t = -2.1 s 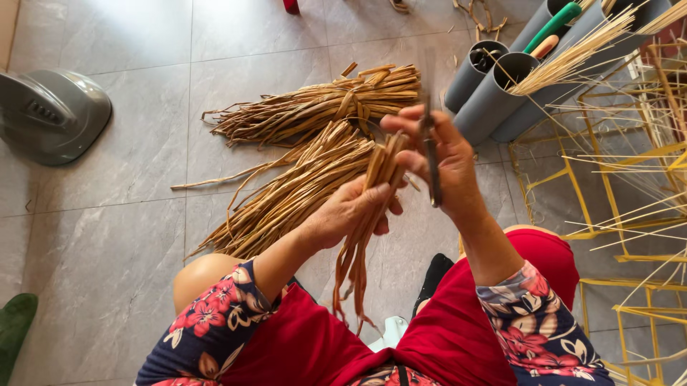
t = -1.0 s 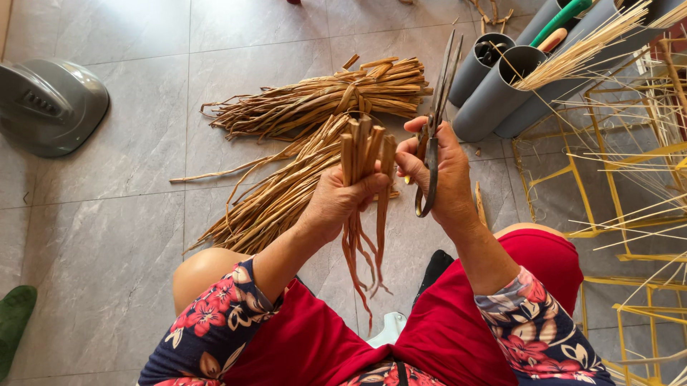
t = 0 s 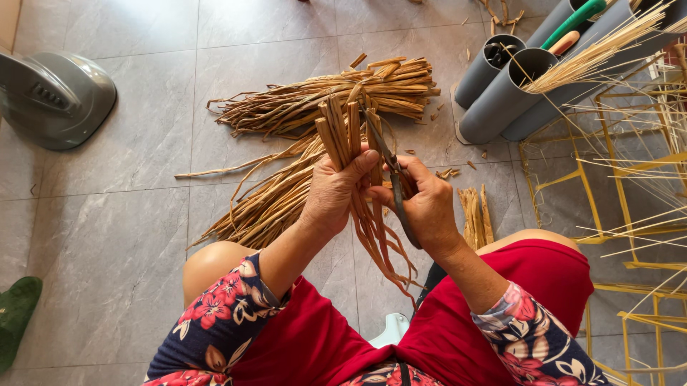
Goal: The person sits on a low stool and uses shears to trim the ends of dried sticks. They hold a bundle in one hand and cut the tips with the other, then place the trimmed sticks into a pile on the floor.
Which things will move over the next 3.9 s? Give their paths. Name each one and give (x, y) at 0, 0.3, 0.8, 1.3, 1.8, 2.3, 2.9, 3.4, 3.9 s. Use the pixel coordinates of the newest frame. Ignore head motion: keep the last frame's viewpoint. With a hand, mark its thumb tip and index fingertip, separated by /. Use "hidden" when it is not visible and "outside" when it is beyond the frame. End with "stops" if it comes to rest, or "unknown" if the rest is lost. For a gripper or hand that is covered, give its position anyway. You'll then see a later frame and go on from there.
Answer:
dark metal shears: (393, 167) (396, 161) (410, 156) (448, 138) (447, 135) (383, 157) (376, 163) (393, 152) (431, 148)
handful of dried sticks: (356, 180) (356, 180) (358, 181) (376, 197) (364, 185) (339, 170) (338, 175) (345, 175) (366, 189)
left hand: (370, 155)/(370, 150) (370, 153)/(371, 149) (369, 160)/(380, 158) (401, 190)/(410, 181) (395, 183)/(390, 169) (357, 148)/(360, 142) (354, 151)/(357, 146) (360, 156)/(371, 145) (389, 171)/(397, 167)
right hand: (368, 192)/(388, 164) (375, 186)/(387, 166) (382, 171)/(393, 151) (405, 159)/(428, 130) (407, 158)/(422, 131) (359, 192)/(382, 150) (355, 188)/(371, 162) (367, 173)/(381, 146) (394, 163)/(413, 136)

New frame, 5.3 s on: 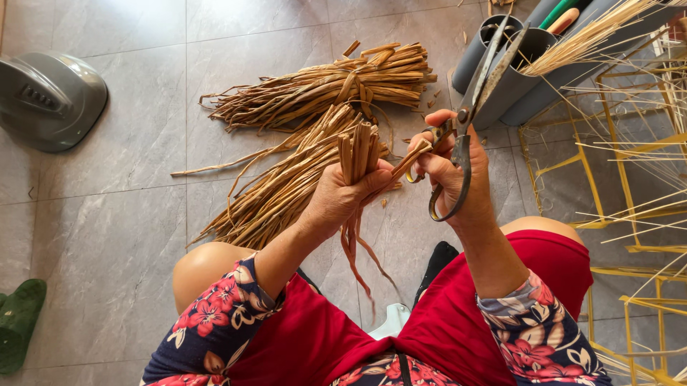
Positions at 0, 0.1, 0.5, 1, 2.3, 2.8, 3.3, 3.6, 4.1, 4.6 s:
dark metal shears: (463, 120) (464, 122) (462, 127) (428, 141) (383, 165) (417, 152) (448, 124) (453, 123) (439, 132) (438, 136)
handful of dried sticks: (355, 188) (354, 184) (325, 173) (355, 178) (343, 179) (358, 185) (379, 183) (359, 180) (358, 186) (358, 186)
left hand: (385, 174)/(391, 171) (384, 173)/(388, 169) (353, 145)/(360, 143) (372, 154)/(380, 146) (354, 150)/(364, 149) (377, 162)/(378, 155) (407, 180)/(403, 154) (389, 167)/(383, 160) (387, 180)/(386, 176) (389, 177)/(389, 173)
right hand: (421, 157)/(432, 120) (421, 157)/(434, 119) (421, 153)/(433, 117) (396, 165)/(411, 126) (363, 186)/(372, 161) (381, 173)/(396, 145) (410, 157)/(419, 126) (414, 156)/(423, 125) (396, 164)/(411, 129) (395, 166)/(410, 133)

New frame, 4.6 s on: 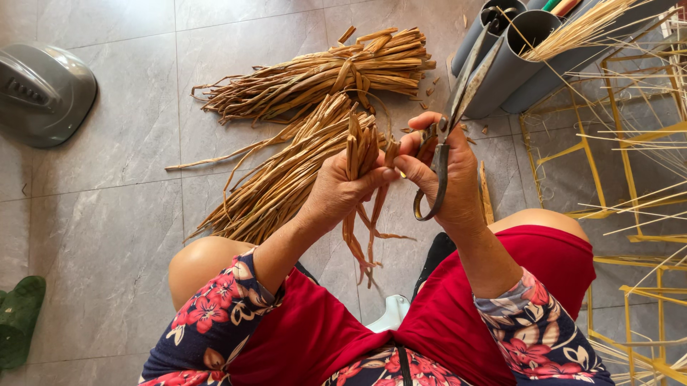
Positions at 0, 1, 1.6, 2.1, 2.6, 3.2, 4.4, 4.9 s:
dark metal shears: (444, 129) (382, 155) (380, 152) (393, 144) (413, 151) (439, 123) (377, 153) (375, 155)
handful of dried sticks: (360, 182) (342, 176) (341, 174) (342, 172) (357, 182) (358, 177) (339, 174) (333, 172)
left hand: (392, 173)/(392, 169) (354, 141)/(361, 142) (355, 141)/(355, 144) (355, 141)/(363, 140) (377, 157)/(372, 149) (397, 169)/(390, 150) (356, 145)/(359, 143) (350, 141)/(355, 136)
right hand: (399, 161)/(415, 126) (357, 188)/(381, 147) (353, 186)/(381, 148) (369, 169)/(380, 150) (378, 172)/(391, 141) (404, 154)/(412, 125) (353, 185)/(373, 147) (354, 179)/(369, 160)

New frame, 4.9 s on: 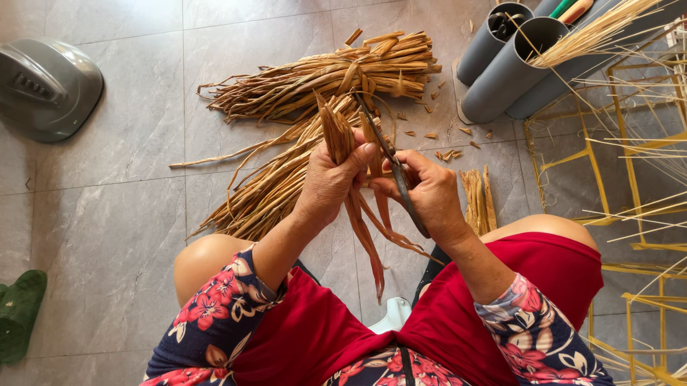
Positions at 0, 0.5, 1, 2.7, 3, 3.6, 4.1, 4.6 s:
dark metal shears: (393, 161) (430, 150) (424, 164) (580, 200) (685, 360) (428, 216) (469, 191) (475, 191)
handful of dried sticks: (350, 177) (354, 190) (352, 183) (523, 162) (653, 290) (480, 241) (457, 204) (452, 191)
left hand: (369, 147)/(373, 142) (383, 171)/(388, 166) (388, 182)/(376, 172) (349, 142)/(338, 103) (318, 156)/(314, 126) (312, 143)/(307, 127) (306, 139)/(303, 124) (294, 115)/(289, 111)
right hand: (372, 185)/(387, 166) (404, 177)/(413, 141) (413, 200)/(423, 160) (536, 152)/(565, 135) (672, 267)/outside (412, 214)/(417, 199) (458, 187)/(477, 176) (450, 197)/(466, 173)

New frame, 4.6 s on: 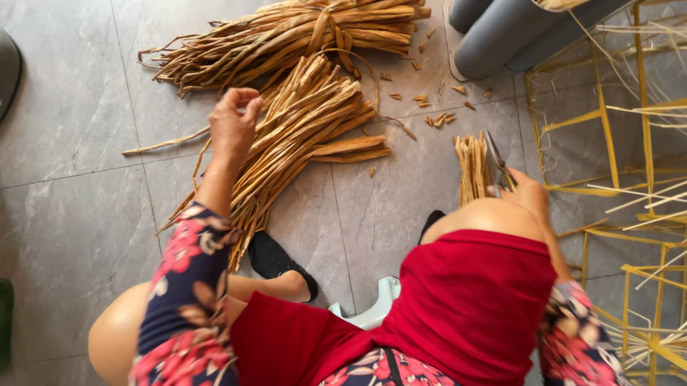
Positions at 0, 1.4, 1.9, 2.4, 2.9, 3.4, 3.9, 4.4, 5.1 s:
dark metal shears: (501, 168) (465, 119) (618, 107) (553, 114) (489, 129) (400, 167) (399, 172) (401, 171) (479, 145)
small bunch of dried sticks: hidden (261, 72) (373, 238) (361, 206) (363, 212) (343, 187) (340, 187) (340, 189) (372, 212)
left hand: (268, 86)/(261, 80) (295, 65)/(300, 60) (392, 233)/(407, 227) (382, 198)/(401, 186) (400, 202)/(409, 191) (371, 166)/(372, 154) (374, 166)/(374, 157) (373, 168)/(376, 160) (408, 205)/(411, 189)
right hand: (471, 177)/(490, 145) (446, 154)/(450, 115) (518, 150)/(566, 104) (464, 167)/(493, 112) (428, 180)/(445, 126) (378, 221)/(398, 153) (370, 215)/(387, 160) (377, 205)/(384, 169) (419, 174)/(448, 133)

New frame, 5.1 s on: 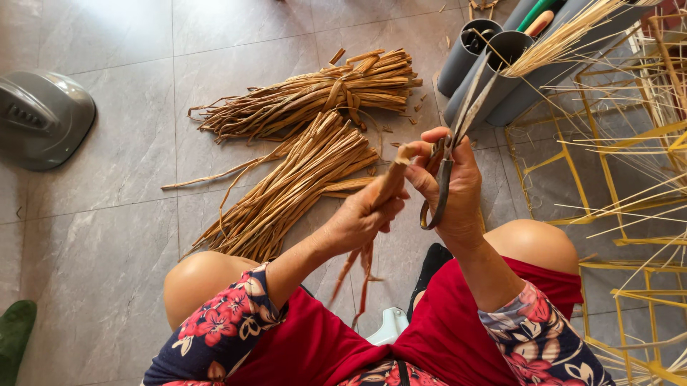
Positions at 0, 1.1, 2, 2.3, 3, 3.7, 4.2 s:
dark metal shears: (449, 146) (436, 164) (427, 162) (427, 164) (430, 171) (422, 172) (419, 172)
small bunch of dried sticks: (374, 206) (355, 199) (354, 197) (355, 198) stops
left hand: (403, 203)/(405, 194) (381, 190)/(387, 182) (381, 186)/(384, 180) (381, 189)/(385, 185) (381, 188)/(384, 185) (376, 184)/(378, 180) (382, 191)/(385, 187)
right hand: (407, 169)/(426, 139) (400, 191)/(414, 155) (393, 184)/(407, 153) (392, 186)/(405, 157) (397, 187)/(408, 159) (390, 192)/(404, 161) (393, 186)/(409, 159)

